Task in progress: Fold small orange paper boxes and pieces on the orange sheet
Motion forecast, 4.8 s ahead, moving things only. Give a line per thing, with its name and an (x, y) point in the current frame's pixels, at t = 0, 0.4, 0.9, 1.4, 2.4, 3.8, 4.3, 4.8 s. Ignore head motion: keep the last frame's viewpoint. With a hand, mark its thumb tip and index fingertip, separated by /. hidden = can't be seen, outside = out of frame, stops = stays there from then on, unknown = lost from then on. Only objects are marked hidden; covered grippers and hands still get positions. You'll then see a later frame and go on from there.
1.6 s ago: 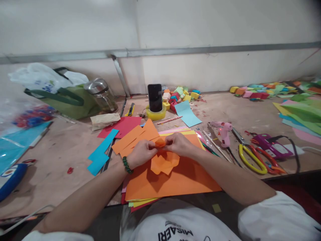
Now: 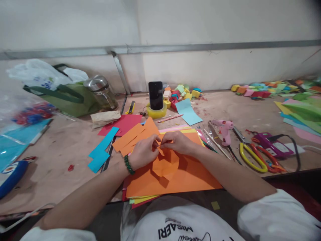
small orange folded paper box: (165, 159) (166, 158) (166, 155) (165, 153) (156, 133) (163, 149) (162, 145) (161, 145)
left hand: (155, 150)/(160, 143) (157, 147)/(159, 151) (158, 152)/(162, 130) unknown
right hand: (161, 146)/(162, 148) (163, 144)/(163, 146) (167, 139)/(165, 141) (168, 137)/(165, 139) (153, 141)/(159, 151) (163, 143)/(160, 143) (171, 138)/(167, 139) (170, 142)/(162, 146)

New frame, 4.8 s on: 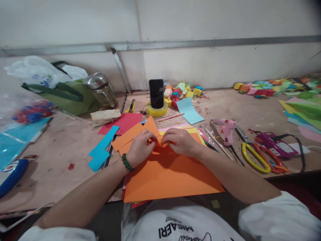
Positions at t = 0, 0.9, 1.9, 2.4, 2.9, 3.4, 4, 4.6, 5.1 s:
left hand: (151, 142)/(156, 142) (154, 144)/(155, 146) (154, 145)/(158, 144) (158, 145)/(160, 147) (152, 139)/(153, 139) (155, 142)/(153, 141) (154, 142)/(151, 142) (155, 141)/(154, 141) (158, 145)/(155, 148)
right hand: (170, 141)/(163, 145) (164, 140)/(164, 142) (162, 146)/(157, 136) (164, 142)/(158, 133) (163, 143)/(163, 137) (164, 142)/(167, 140) (165, 138)/(168, 141) (163, 143)/(162, 143) (161, 141)/(166, 141)

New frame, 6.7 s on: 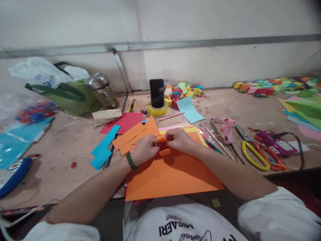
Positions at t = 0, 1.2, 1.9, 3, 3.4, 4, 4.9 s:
left hand: (158, 145)/(160, 150) (157, 143)/(165, 140) unknown
right hand: (168, 143)/(166, 144) (160, 141)/(163, 142) (163, 135)/(164, 139) (168, 137)/(169, 143) (166, 138)/(171, 142) (163, 147)/(164, 148) (160, 147)/(166, 150)

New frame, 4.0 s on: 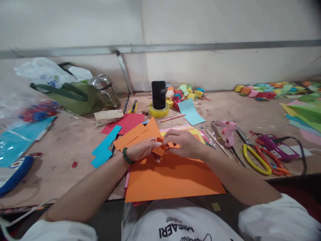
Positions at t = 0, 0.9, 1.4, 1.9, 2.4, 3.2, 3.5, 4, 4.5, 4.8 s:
small orange folded paper box: (160, 148) (159, 144) (158, 146) (159, 143) (159, 144) (162, 141) (165, 139) (182, 129) (188, 130) (188, 130)
orange paper square: (146, 135) (146, 135) (146, 135) (146, 135) (146, 135) (146, 135) (146, 135) (144, 133) (144, 136) (152, 144)
left hand: (163, 144)/(166, 147) (160, 134)/(167, 140) (157, 131)/(168, 138) (161, 134)/(168, 140) (161, 136)/(164, 144) (166, 148)/(168, 135) (163, 144)/(164, 134) (157, 142)/(149, 128) (142, 138)/(146, 138) (145, 141)/(151, 139)
right hand: (164, 149)/(165, 149) (161, 148)/(167, 152) (161, 152)/(165, 156) (165, 147)/(164, 153) (163, 150)/(163, 153) (166, 146)/(169, 148) (170, 139)/(170, 140) (175, 136)/(181, 135) (181, 168)/(178, 159) (182, 165)/(178, 157)

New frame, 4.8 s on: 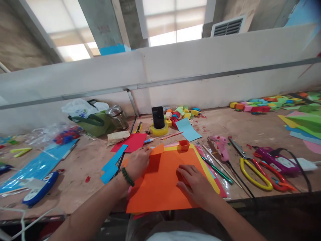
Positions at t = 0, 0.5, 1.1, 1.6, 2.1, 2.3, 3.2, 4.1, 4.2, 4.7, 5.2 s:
orange paper square: (150, 158) (163, 174) (170, 166) (172, 174) (173, 177) (172, 176) (169, 179) (174, 174) (174, 173) stops
left hand: (146, 156)/(152, 154) (156, 179)/(165, 176) (146, 168)/(151, 157) (164, 184)/(167, 186) (166, 185)/(171, 187) (166, 181)/(167, 187) (159, 170)/(159, 154) (165, 181)/(168, 184) (164, 179)/(167, 182) (163, 180)/(165, 178) (164, 190)/(165, 196)
right hand: (180, 180)/(176, 171) (179, 183)/(174, 169) (196, 174)/(189, 174) (184, 185)/(181, 189) (183, 187)/(183, 189) (182, 179)/(183, 180) (192, 184)/(182, 187) (187, 177)/(185, 175) (186, 175)/(184, 173) (187, 176)/(186, 162) (191, 178)/(182, 168)

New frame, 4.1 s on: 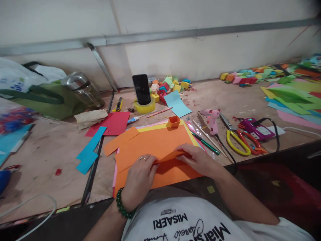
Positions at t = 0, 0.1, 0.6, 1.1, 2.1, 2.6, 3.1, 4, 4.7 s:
orange paper square: (164, 156) (164, 155) (164, 153) (167, 156) (165, 154) (162, 154) (163, 162) (164, 166) (155, 154)
left hand: (154, 162)/(157, 164) (153, 161)/(156, 163) (152, 161)/(154, 159) (154, 173)/(155, 178) (152, 161)/(152, 161) (150, 158)/(148, 163) (154, 164)/(153, 169) (156, 167)/(154, 160) (157, 141)/(147, 150)
right hand: (177, 155)/(174, 153) (176, 153)/(174, 151) (176, 153)/(176, 140) (182, 157)/(174, 149) (178, 155)/(183, 161) (171, 158)/(176, 148) (171, 167)/(176, 150) (171, 161)/(185, 161) (155, 144)/(170, 145)

